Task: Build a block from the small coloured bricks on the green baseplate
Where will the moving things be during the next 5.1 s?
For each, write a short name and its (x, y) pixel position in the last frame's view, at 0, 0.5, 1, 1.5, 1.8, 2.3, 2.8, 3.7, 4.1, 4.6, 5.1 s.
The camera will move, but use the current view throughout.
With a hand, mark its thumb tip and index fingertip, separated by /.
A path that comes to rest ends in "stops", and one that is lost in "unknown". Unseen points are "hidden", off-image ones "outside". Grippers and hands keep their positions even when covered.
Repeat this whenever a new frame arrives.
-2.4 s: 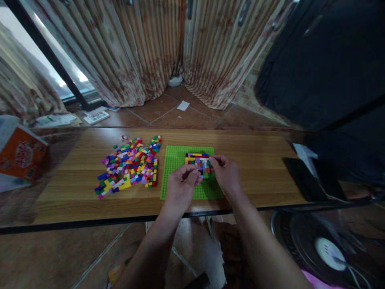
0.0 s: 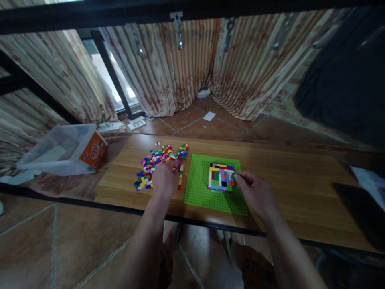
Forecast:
left hand: (174, 170)/(178, 165) (161, 166)/(164, 160) (164, 165)/(167, 163) (197, 170)/(201, 168) (212, 174)/(216, 173) (215, 173)/(218, 171) (215, 171)/(216, 168) (215, 175)/(217, 175) (214, 178)/(217, 177) (193, 167)/(198, 162) (171, 169)/(178, 168)
right hand: (236, 175)/(233, 177) (235, 176)/(233, 178) (235, 176)/(233, 178) (235, 176)/(232, 177) (237, 176)/(233, 177) (238, 177)/(234, 178) (239, 178)/(235, 179) (239, 179)/(228, 172) (239, 182)/(225, 172) (240, 184)/(226, 174) (238, 182)/(230, 171)

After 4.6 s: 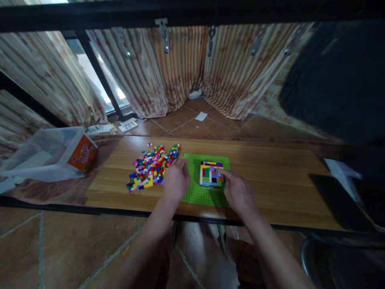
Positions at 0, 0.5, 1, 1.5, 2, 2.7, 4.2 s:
left hand: (185, 166)/(190, 162) (163, 170)/(170, 168) (170, 171)/(178, 167) (174, 169)/(178, 171) (172, 175)/(179, 174) (190, 167)/(191, 168) (203, 169)/(204, 162)
right hand: (229, 180)/(216, 171) (227, 178)/(220, 168) (222, 175)/(218, 171) (222, 176)/(218, 172) (222, 177)/(218, 173) (223, 176)/(218, 173) (227, 177)/(221, 175)

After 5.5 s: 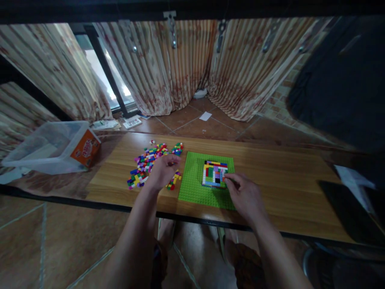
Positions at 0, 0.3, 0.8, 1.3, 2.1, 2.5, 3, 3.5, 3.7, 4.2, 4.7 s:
left hand: (181, 166)/(183, 164) (172, 175)/(180, 174) (172, 179)/(179, 177) (175, 170)/(178, 169) (179, 165)/(183, 163) (184, 162)/(185, 161) (178, 166)/(182, 165) (182, 162)/(185, 160) (181, 162)/(185, 161) (173, 165)/(173, 174) (178, 164)/(176, 173)

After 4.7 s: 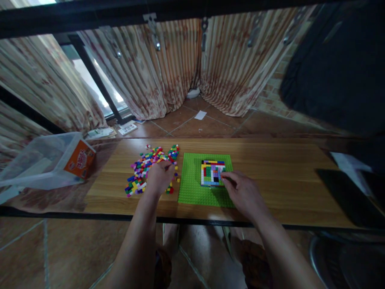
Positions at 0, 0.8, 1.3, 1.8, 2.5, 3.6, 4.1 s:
left hand: (175, 167)/(174, 176) (200, 172)/(203, 167) (203, 171)/(206, 166) (201, 170)/(205, 163) (204, 169)/(203, 164) (170, 170)/(176, 165) (177, 166)/(180, 164)

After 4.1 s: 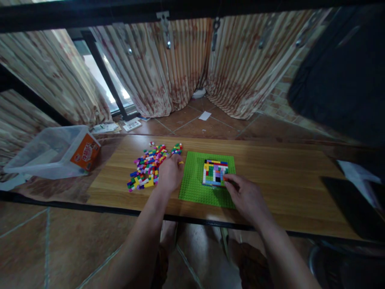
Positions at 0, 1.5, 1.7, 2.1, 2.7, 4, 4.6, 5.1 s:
multicoloured brick block: (215, 173) (215, 173) (215, 173) (215, 173) (216, 173) (225, 175) (219, 175) (215, 175)
small yellow brick: (181, 163) (205, 167) (205, 167) (206, 168) hidden hidden hidden hidden
left hand: (179, 165)/(182, 163) (201, 169)/(208, 167) (201, 168)/(207, 167) (201, 169)/(207, 170) (206, 174)/(207, 169) (209, 179)/(212, 166) (194, 173)/(196, 160) (174, 169)/(176, 158)
right hand: (226, 182)/(222, 178) (227, 182)/(222, 177) (227, 182)/(222, 177) (226, 183)/(221, 177) (232, 177)/(228, 173) (229, 174)/(235, 176) (196, 149)/(200, 146) (167, 150)/(171, 152)

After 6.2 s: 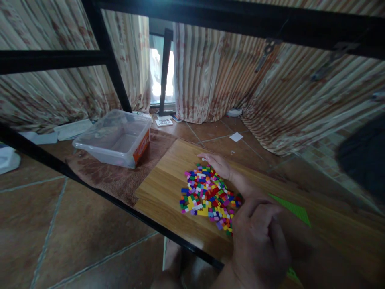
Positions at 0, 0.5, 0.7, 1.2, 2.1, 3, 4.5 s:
small pink brick: hidden hidden hidden hidden (279, 235) hidden (285, 213)
left hand: (272, 216)/(290, 213) (275, 221)/(291, 218) (276, 223)/(292, 219) (269, 220)/(284, 215) (282, 234)/(274, 226) (254, 211)/(246, 199) (280, 210)/(283, 213)
right hand: (206, 157)/(197, 158) (206, 164)/(198, 167) (197, 171)/(193, 169) (185, 173)/(185, 175) (291, 226)/(272, 232) (246, 221)/(237, 218) (332, 237)/(316, 230)

